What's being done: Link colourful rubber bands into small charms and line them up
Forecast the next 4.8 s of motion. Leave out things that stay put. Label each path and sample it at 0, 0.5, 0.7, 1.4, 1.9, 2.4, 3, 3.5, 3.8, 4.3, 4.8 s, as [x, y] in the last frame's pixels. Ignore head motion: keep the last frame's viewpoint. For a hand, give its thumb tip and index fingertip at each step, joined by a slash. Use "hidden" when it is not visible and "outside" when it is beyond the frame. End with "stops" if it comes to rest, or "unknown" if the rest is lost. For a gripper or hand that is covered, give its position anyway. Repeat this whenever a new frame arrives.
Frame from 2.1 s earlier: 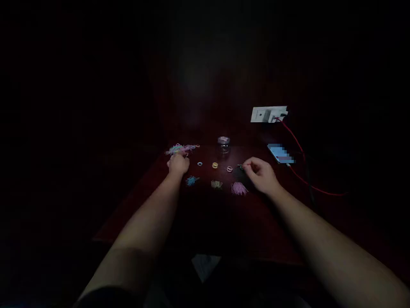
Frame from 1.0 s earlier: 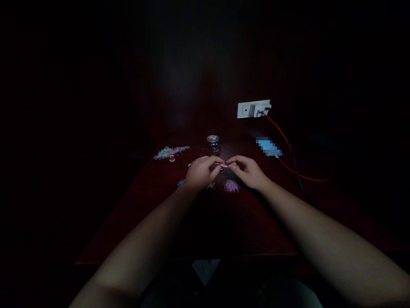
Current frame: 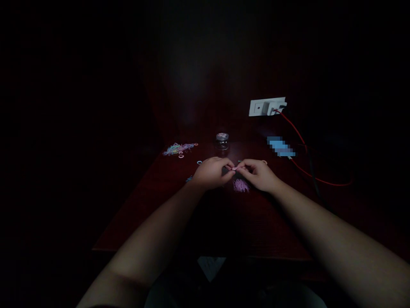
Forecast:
left hand: [233, 173]/[233, 170] [233, 174]/[232, 175] [232, 174]/[229, 176] [233, 178]/[234, 178] [236, 177]/[238, 171] [236, 175]/[239, 170] [236, 175]/[236, 173] stops

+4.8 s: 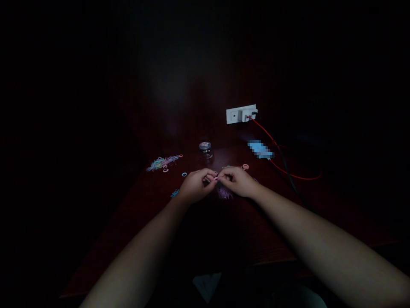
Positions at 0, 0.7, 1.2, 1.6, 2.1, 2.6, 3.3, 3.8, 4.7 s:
pink rubber band with clip: [217, 178] [216, 177] [211, 174] [216, 177] [218, 178] [218, 178] [218, 178] [208, 172] [215, 172]
left hand: [217, 182]/[217, 179] [215, 181]/[214, 180] [207, 174]/[207, 175] [215, 178]/[214, 178] [217, 181]/[217, 179] [216, 178]/[218, 178] [214, 178]/[215, 178] [205, 172]/[205, 172] [213, 173]/[213, 170]
right hand: [218, 179]/[219, 183] [220, 178]/[220, 181] [225, 171]/[221, 174] [220, 179]/[219, 180] [220, 179]/[220, 181] [222, 179]/[221, 180] [223, 178]/[222, 180] [229, 171]/[227, 171] [227, 166]/[230, 169]

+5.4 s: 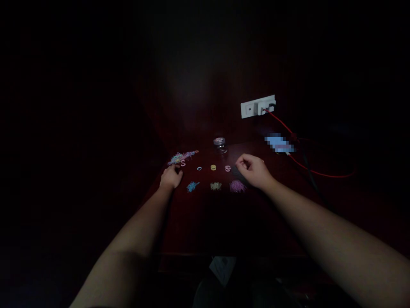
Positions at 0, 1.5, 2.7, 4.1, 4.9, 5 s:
pink rubber band with clip: [183, 163] [219, 166] [231, 169] stops
left hand: [182, 170]/[180, 167] [219, 167]/[221, 165] [229, 173]/[232, 164] [229, 171]/[231, 168] stops
right hand: [237, 164]/[238, 167] [238, 165]/[240, 166] [232, 170]/[235, 172] stops

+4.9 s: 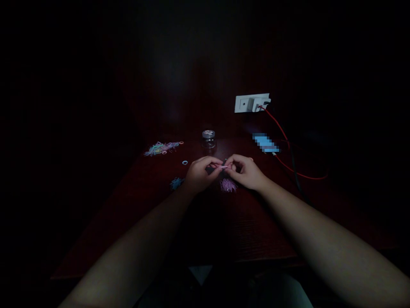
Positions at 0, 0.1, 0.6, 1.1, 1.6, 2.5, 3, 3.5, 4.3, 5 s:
left hand: [222, 168]/[222, 165] [222, 168]/[222, 165] [222, 169]/[223, 166] [222, 169]/[222, 165] [221, 168]/[223, 165] [221, 169]/[222, 166] [222, 170]/[223, 169] [222, 169]/[220, 171] stops

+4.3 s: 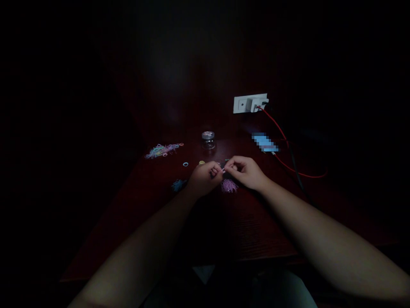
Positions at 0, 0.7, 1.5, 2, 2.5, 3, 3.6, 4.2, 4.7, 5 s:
left hand: [221, 173]/[221, 175] [221, 172]/[221, 175] [224, 172]/[223, 173] [222, 170]/[219, 172] [219, 173]/[216, 173] [219, 170]/[216, 170] [219, 169]/[218, 167] stops

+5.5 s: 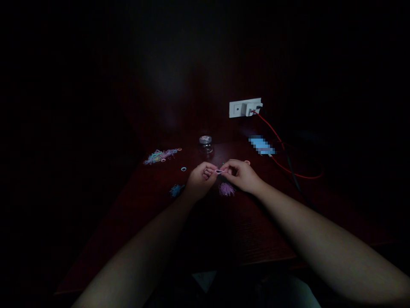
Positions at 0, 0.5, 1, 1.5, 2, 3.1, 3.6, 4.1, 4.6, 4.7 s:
pink rubber band with clip: [219, 171] [220, 173] [220, 172] [220, 172] [219, 171] [214, 162] [216, 168] stops
left hand: [218, 173]/[217, 171] [219, 174]/[218, 173] [220, 174]/[218, 173] [220, 174]/[218, 175] [219, 173]/[218, 170] [215, 161]/[212, 162] [217, 172]/[216, 165] [214, 170]/[212, 167] stops
right hand: [220, 173]/[220, 172] [222, 172]/[223, 173] [222, 173]/[223, 173] [222, 172]/[223, 175] [221, 171]/[223, 176] [236, 153]/[231, 163] stops

